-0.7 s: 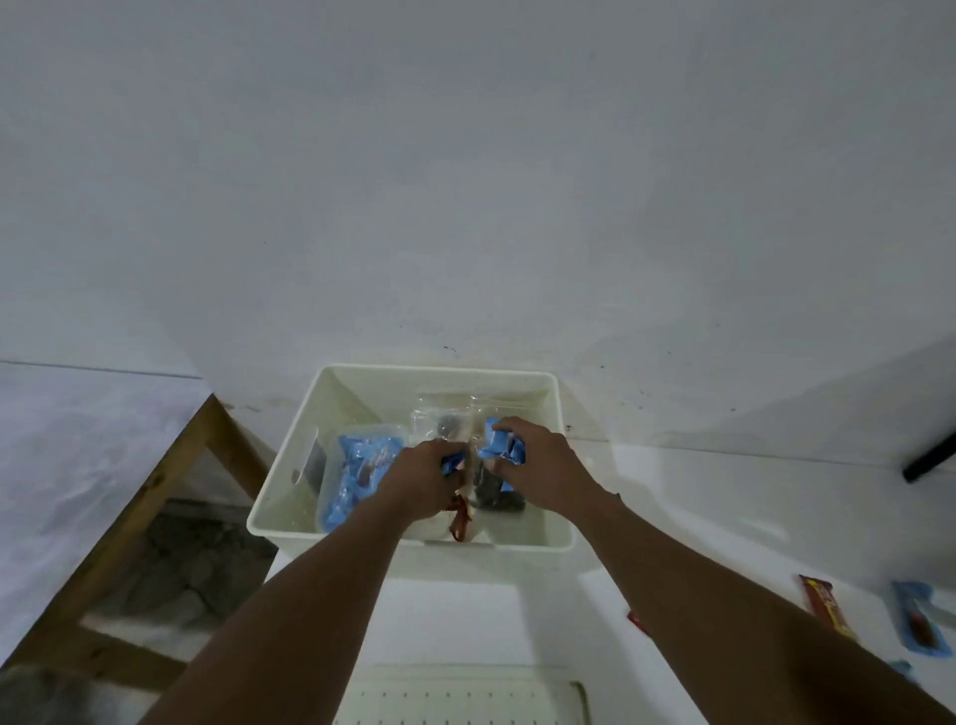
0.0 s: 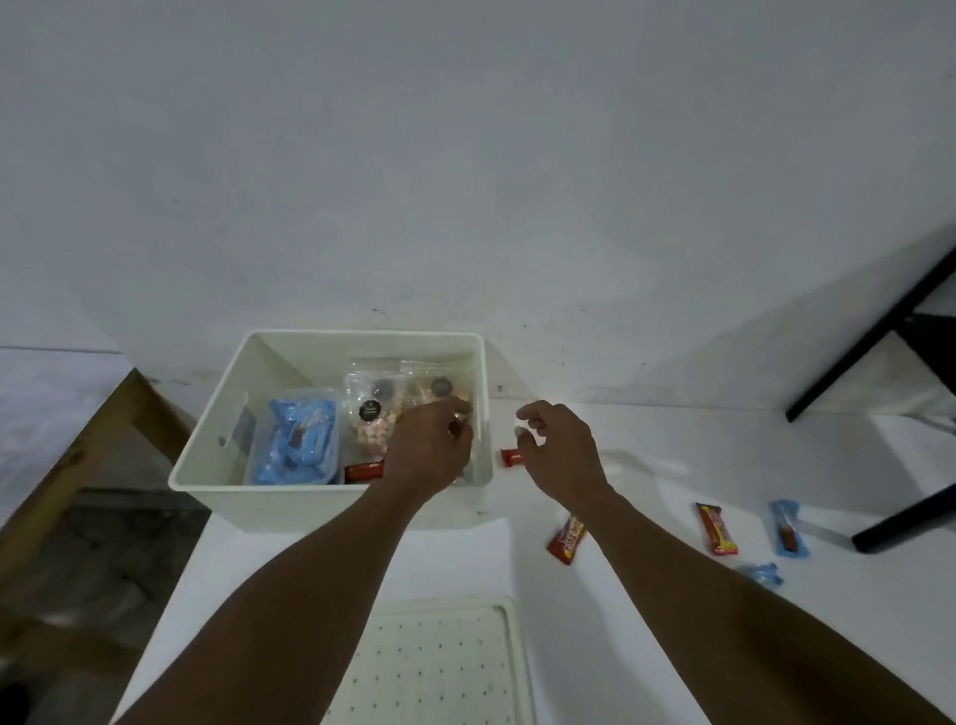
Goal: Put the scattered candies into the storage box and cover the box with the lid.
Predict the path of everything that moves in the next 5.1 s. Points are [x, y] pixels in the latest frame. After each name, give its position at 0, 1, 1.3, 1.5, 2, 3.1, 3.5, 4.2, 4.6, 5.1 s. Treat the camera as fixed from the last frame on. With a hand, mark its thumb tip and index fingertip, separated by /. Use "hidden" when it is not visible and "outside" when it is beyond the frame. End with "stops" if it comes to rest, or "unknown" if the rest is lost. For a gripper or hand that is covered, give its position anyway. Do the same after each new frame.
cream perforated lid: [430, 673] [430, 673] [430, 673] [430, 673] [430, 673] [430, 673] [430, 673] [430, 673] [430, 673] outside
bunch of red candy bars: [568, 540] [611, 515] [585, 488] [563, 471] [557, 487] [397, 401] [377, 472] [377, 472] hidden hidden
bunch of red-yellow and blue candies: [754, 541] [753, 532] [697, 504] [658, 494] [648, 488] [454, 392] [436, 470] hidden hidden hidden
left hand: [464, 422]/[471, 416] [643, 531]/[614, 490] [608, 503]/[587, 466] [590, 486]/[563, 450] [570, 501]/[558, 480] [412, 400]/[415, 405] [392, 439]/[389, 422] [350, 549]/[353, 540] outside outside
right hand: [521, 435]/[518, 420] [724, 555]/[735, 502] [669, 524]/[666, 491] [633, 513]/[629, 488] [648, 508]/[630, 491] [443, 382]/[434, 375] [427, 406]/[423, 417] [470, 569]/[456, 572] outside outside

